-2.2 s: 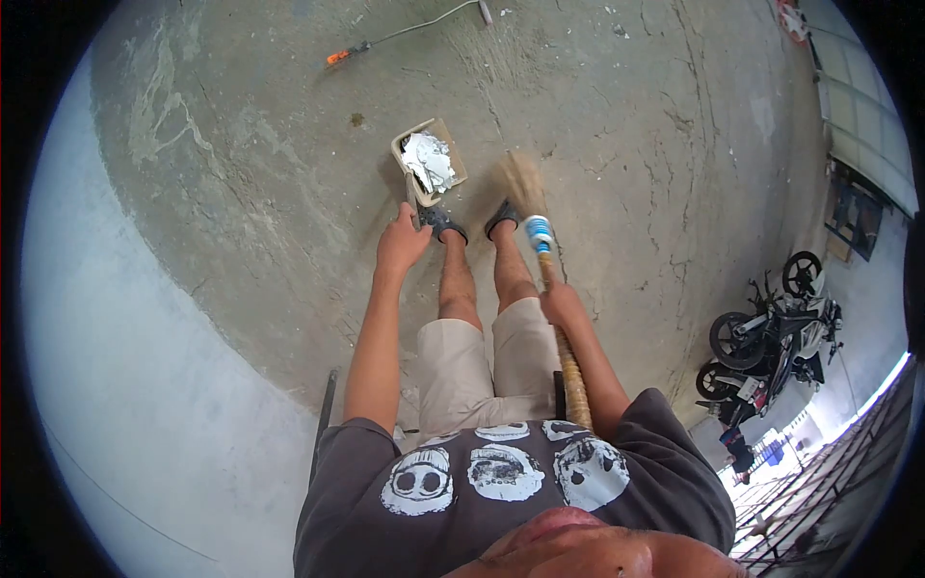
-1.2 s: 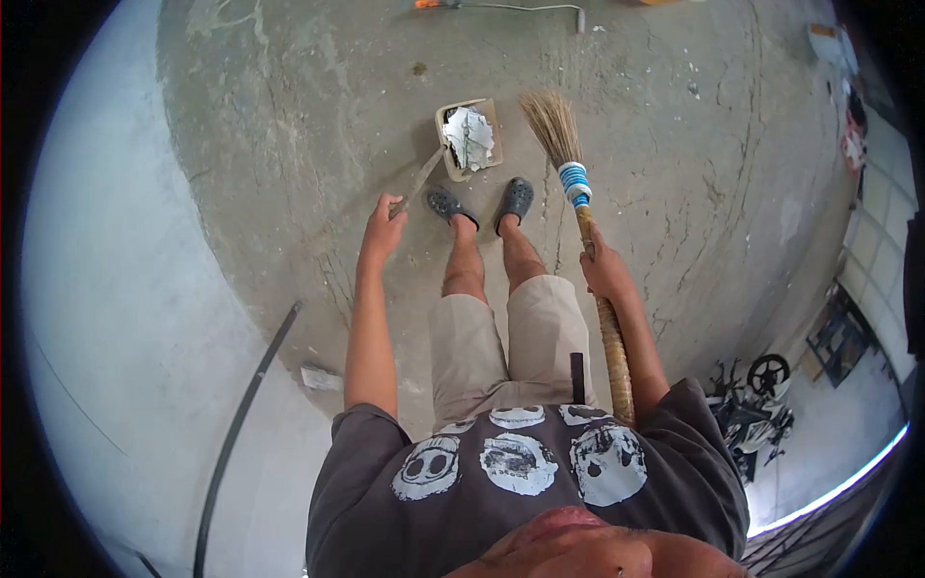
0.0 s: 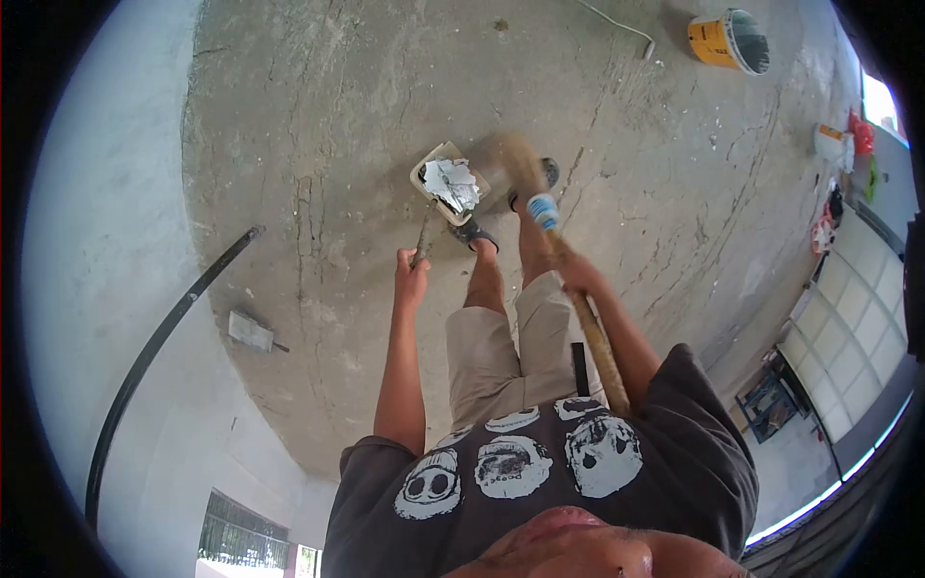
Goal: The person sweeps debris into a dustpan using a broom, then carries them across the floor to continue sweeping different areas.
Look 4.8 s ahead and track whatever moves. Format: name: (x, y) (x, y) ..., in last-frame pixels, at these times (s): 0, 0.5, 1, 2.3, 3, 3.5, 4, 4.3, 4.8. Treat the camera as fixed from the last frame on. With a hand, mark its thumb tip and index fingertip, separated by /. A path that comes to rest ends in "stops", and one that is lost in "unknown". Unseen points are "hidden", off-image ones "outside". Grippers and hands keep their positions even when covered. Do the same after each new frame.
straw broom with blue-banded wooden handle: (558, 246) (586, 240) (541, 272) (541, 196) (561, 243) (587, 218) (525, 264) (532, 278) (544, 291)
beige long-handled dustpan with white debris: (449, 184) (451, 189) (458, 183) (471, 181) (468, 180) (465, 184) (434, 190) (430, 196) (436, 200)
left hand: (425, 262)/(414, 253) (429, 254)/(419, 248) (451, 242)/(439, 238) (459, 241)/(446, 239) (463, 240)/(450, 237) (418, 276)/(415, 272) (406, 259)/(401, 256) (414, 255)/(405, 252) (413, 256)/(408, 254)
right hand: (552, 275)/(556, 258) (584, 267)/(589, 239) (552, 292)/(546, 266) (548, 221)/(545, 197) (571, 267)/(569, 236) (591, 244)/(593, 215) (531, 285)/(530, 254) (541, 304)/(543, 275) (526, 314)/(538, 309)

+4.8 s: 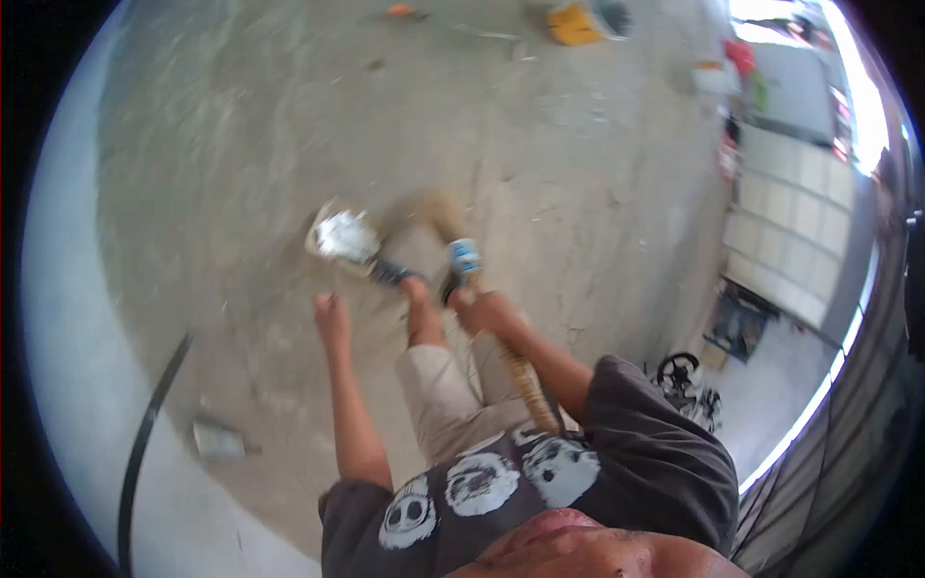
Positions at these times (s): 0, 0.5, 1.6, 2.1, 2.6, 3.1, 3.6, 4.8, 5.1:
straw broom with blue-banded wooden handle: (474, 289) (451, 301) (508, 201) (480, 285) (536, 133) (506, 227) (462, 64) (539, 222) (594, 333)
beige long-handled dustpan with white debris: (344, 237) (356, 239) (332, 250) (332, 240) (351, 220) (352, 199) (349, 207) (372, 237) (408, 272)
left hand: (339, 298)/(333, 299) (340, 293)/(333, 294) (335, 307)/(326, 307) (336, 299)/(326, 299) (340, 286)/(333, 288) (353, 260)/(345, 262) (334, 303)/(329, 301) (358, 334)/(354, 334) (367, 342)/(376, 345)
right hand: (465, 316)/(475, 308) (454, 322)/(450, 294) (506, 218)/(510, 198) (500, 296)/(484, 275) (535, 144)/(536, 141) (529, 233)/(516, 216) (486, 76)/(467, 58) (553, 247)/(546, 228) (590, 359)/(589, 343)

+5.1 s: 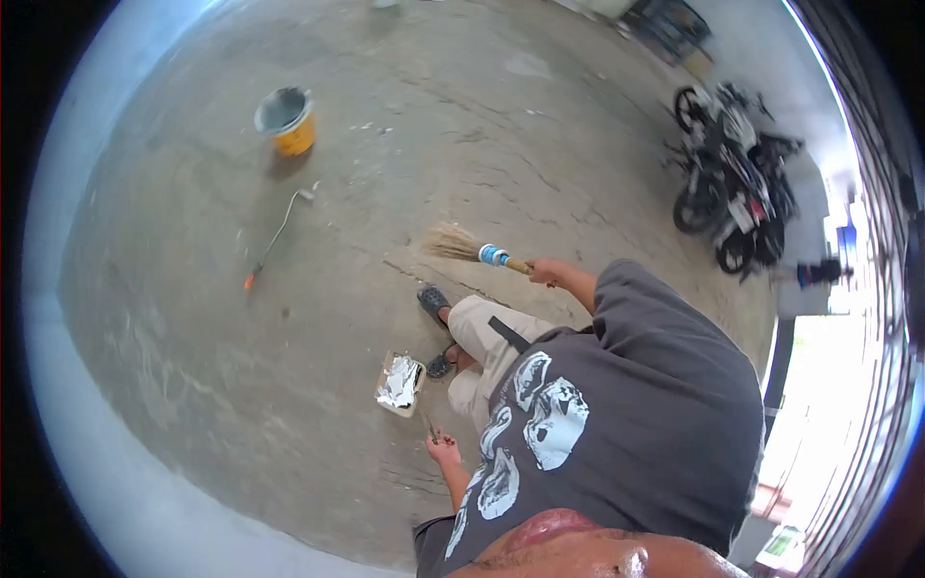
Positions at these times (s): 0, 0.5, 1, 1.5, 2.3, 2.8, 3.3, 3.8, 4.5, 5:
straw broom with blue-banded wooden handle: (519, 266) (577, 295) (638, 277) (667, 329) (654, 242) (616, 288) (613, 192) (618, 149) (619, 104) (606, 70)
beige long-handled dustpan with white debris: (400, 383) (408, 376) (477, 332) (544, 263) (540, 230) (504, 216) (498, 179) (514, 130) (535, 94) (542, 81)
left hand: (428, 436)/(436, 432) (410, 429)/(421, 417) (473, 377)/(482, 364) (523, 307)/(530, 305) (520, 273)/(529, 277) (485, 252)/(492, 257) (472, 201)/(477, 205) (490, 135)/(495, 139) (510, 88)/(513, 95) (529, 80)/(530, 85)
right hand: (539, 282)/(529, 273) (582, 304)/(583, 304) (647, 293)/(652, 301) (668, 338)/(668, 345) (674, 291)/(673, 300) (634, 326)/(639, 333) (627, 243)/(631, 255) (642, 188)/(647, 198) (639, 125)/(642, 135) (632, 83)/(637, 89)

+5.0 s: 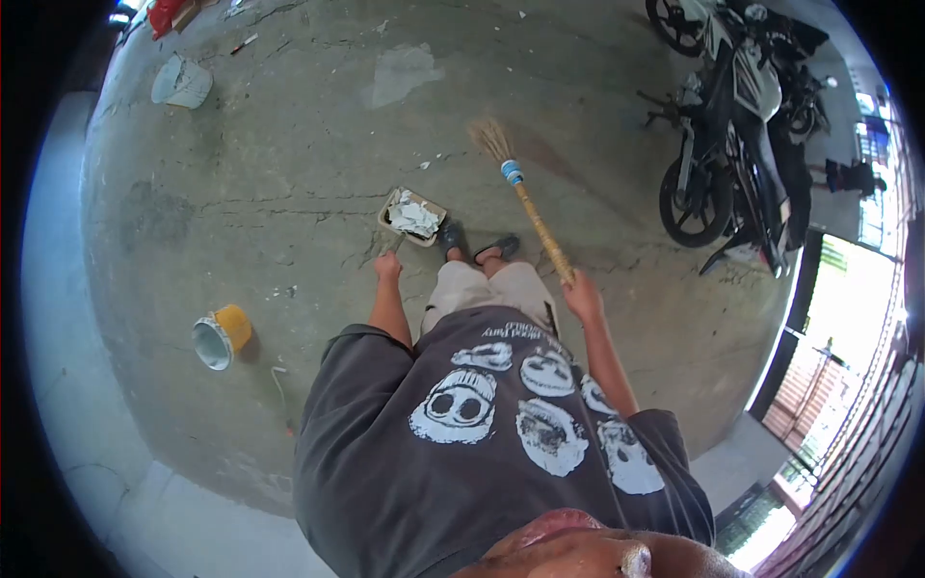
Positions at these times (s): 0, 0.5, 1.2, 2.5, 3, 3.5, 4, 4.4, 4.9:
straw broom with blue-banded wooden handle: (523, 195) (482, 217) (557, 219) (637, 114) (640, 76) (572, 58) (599, 36) (569, 56) (599, 44)
beige long-handled dustpan with white debris: (412, 217) (415, 196) (421, 199) (488, 97) (490, 69) (489, 63) (494, 55) (487, 63) (485, 62)
left hand: (390, 251)/(395, 261) (406, 228)/(408, 240) (395, 235)/(392, 242) (438, 111)/(444, 120) (463, 93)/(459, 94) (481, 86)/(476, 90) (486, 77)/(482, 84) (473, 87)/(465, 94) (468, 84)/(458, 89)
right hand: (564, 281)/(574, 276) (547, 297)/(551, 279) (596, 300)/(601, 291) (664, 180)/(663, 183) (652, 125)/(652, 132) (624, 106)/(624, 108) (642, 87)/(644, 86) (635, 104)/(633, 102) (647, 94)/(648, 90)

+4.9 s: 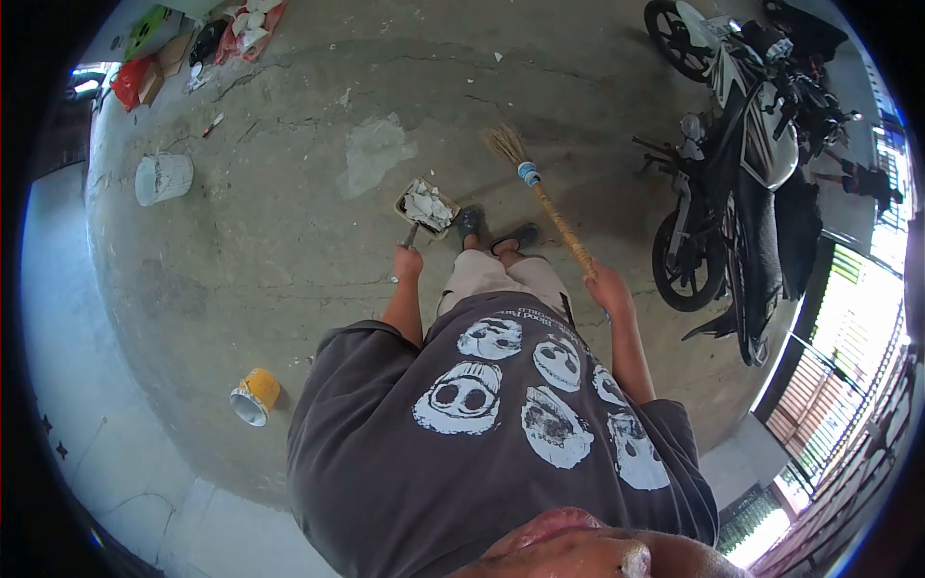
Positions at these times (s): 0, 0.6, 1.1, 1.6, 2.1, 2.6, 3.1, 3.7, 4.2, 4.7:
straw broom with blue-banded wooden handle: (543, 199) (506, 236) (493, 204) (509, 220) (507, 179) (468, 248) (539, 200) (601, 154) (596, 54) (570, 75)
beige long-handled dustpan with white debris: (428, 208) (421, 212) (422, 219) (420, 220) (417, 225) (406, 237) (410, 234) (432, 185) (465, 119) (479, 90)
left hand: (411, 245)/(404, 248) (420, 247)/(416, 250) (406, 271)/(404, 277) (420, 274)/(410, 271) (409, 278)/(411, 286) (421, 272)/(423, 281) (407, 270)/(411, 280) (410, 225)/(411, 236) (439, 158)/(435, 167) (489, 150)/(472, 141)
right hand: (587, 279)/(594, 262) (579, 307)/(578, 284) (549, 281)/(554, 257) (585, 299)/(587, 274) (573, 260)/(579, 234) (563, 290)/(555, 268) (608, 277)/(612, 253) (625, 229)/(628, 218) (632, 111)/(632, 106) (643, 121)/(637, 109)

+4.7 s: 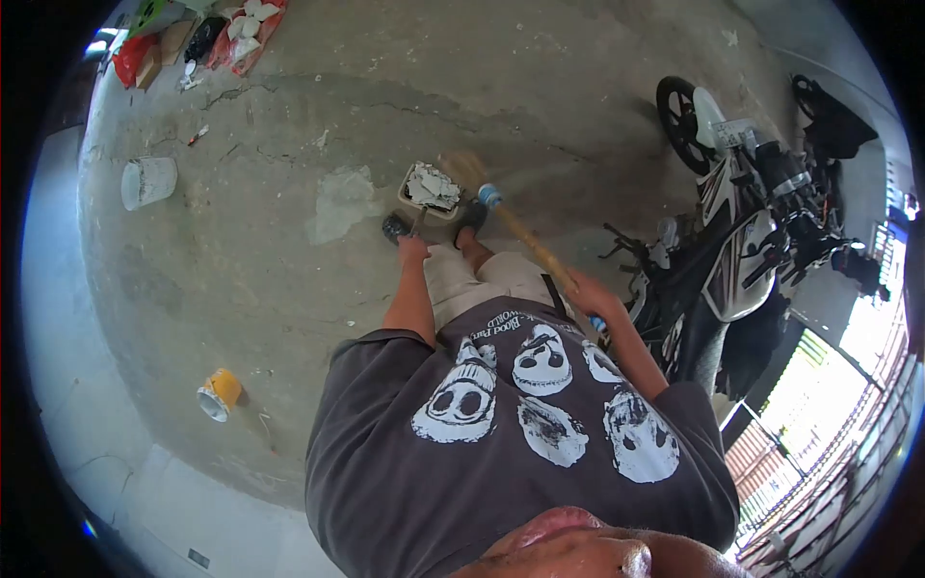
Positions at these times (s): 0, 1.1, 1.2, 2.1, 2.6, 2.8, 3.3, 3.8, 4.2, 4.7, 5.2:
straw broom with blue-banded wooden handle: (510, 218) (521, 236) (521, 238) (570, 197) (483, 249) (505, 239) (598, 203) (501, 244) (566, 220) (542, 221) (541, 218)
beige long-handled dustpan with white debris: (432, 189) (426, 202) (427, 202) (425, 206) (417, 209) (419, 209) stops
left hand: (429, 257)/(416, 245) (419, 237)/(404, 237) (421, 237)/(405, 235) (401, 252)/(394, 258) (423, 243)/(414, 243) (423, 242)/(413, 242) (413, 245)/(407, 248) (415, 246)/(408, 245) (422, 254)/(413, 247) (421, 249)/(414, 246) (423, 246)/(416, 245)
right hand: (569, 287)/(572, 265) (577, 311)/(580, 288) (584, 313)/(587, 291) (608, 279)/(614, 266) (554, 306)/(557, 287) (576, 309)/(579, 291) (620, 268)/(621, 261) (563, 301)/(566, 285) (616, 293)/(619, 277) (586, 285)/(588, 276) (606, 293)/(605, 276)

